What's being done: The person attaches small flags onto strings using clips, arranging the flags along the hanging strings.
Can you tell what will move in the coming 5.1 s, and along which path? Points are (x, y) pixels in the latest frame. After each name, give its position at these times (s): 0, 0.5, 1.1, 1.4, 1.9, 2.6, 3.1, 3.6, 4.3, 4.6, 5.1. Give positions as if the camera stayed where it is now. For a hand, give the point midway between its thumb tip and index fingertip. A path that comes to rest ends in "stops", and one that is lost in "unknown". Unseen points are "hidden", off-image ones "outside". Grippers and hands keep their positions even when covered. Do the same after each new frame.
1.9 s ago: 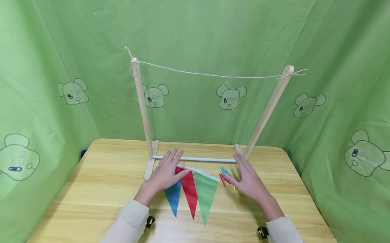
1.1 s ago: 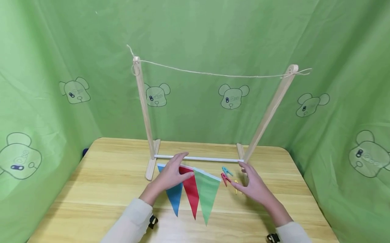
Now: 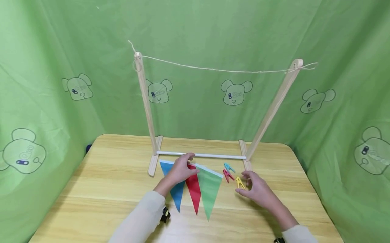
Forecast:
left hand: (207, 161) (209, 163) (209, 165) (209, 166) (209, 166) stops

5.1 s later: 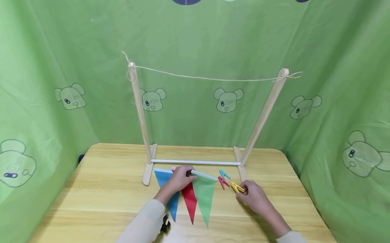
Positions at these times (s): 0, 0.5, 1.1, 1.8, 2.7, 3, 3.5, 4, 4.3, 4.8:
green triangular flag: (205, 192) (204, 190) (202, 187) (201, 181) (201, 171) (203, 166) (205, 161) (207, 157) (209, 153) (211, 149)
yellow clothespin: (237, 188) (238, 184) (240, 177) (239, 170) (240, 159) (241, 157) (242, 152) (243, 148) (245, 144) (246, 140)
left hand: (206, 176) (206, 173) (206, 171) (205, 167) (205, 159) (207, 156) (209, 150) (210, 144) (212, 140) (213, 135)
right hand: (247, 191) (249, 186) (251, 177) (250, 170) (251, 160) (251, 157) (254, 153) (255, 149) (257, 145) (259, 140)

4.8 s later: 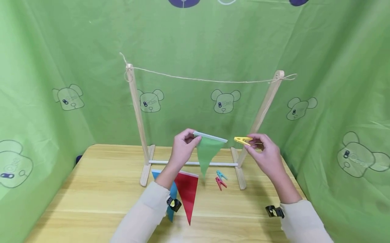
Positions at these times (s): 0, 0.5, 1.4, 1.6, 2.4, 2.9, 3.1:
green triangular flag: (208, 150) (210, 144) (216, 135) (219, 132) (226, 123) (231, 118) (233, 116)
yellow clothespin: (243, 140) (245, 135) (251, 120) (252, 116) (261, 100) (265, 92) (267, 88)
left hand: (210, 136) (211, 131) (216, 122) (218, 120) (223, 110) (228, 104) (230, 103)
right hand: (255, 141) (257, 135) (262, 121) (264, 117) (272, 102) (277, 92) (279, 89)

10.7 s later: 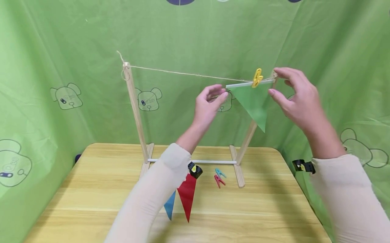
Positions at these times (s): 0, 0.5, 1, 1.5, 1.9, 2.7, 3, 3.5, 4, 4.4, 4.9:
left hand: (234, 90) (228, 96) (217, 106) (208, 117) (206, 128) (200, 148) (197, 156) (193, 163) (189, 168) stops
right hand: (280, 82) (281, 93) (275, 109) (267, 125) (259, 135) (241, 151) (237, 158) (233, 168) (230, 175) (229, 180) (229, 182)

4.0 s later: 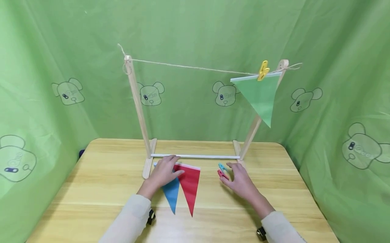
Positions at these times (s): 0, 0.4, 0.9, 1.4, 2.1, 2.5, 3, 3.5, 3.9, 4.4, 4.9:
right hand: (233, 170) (233, 175) (232, 177) (231, 178) (232, 178) stops

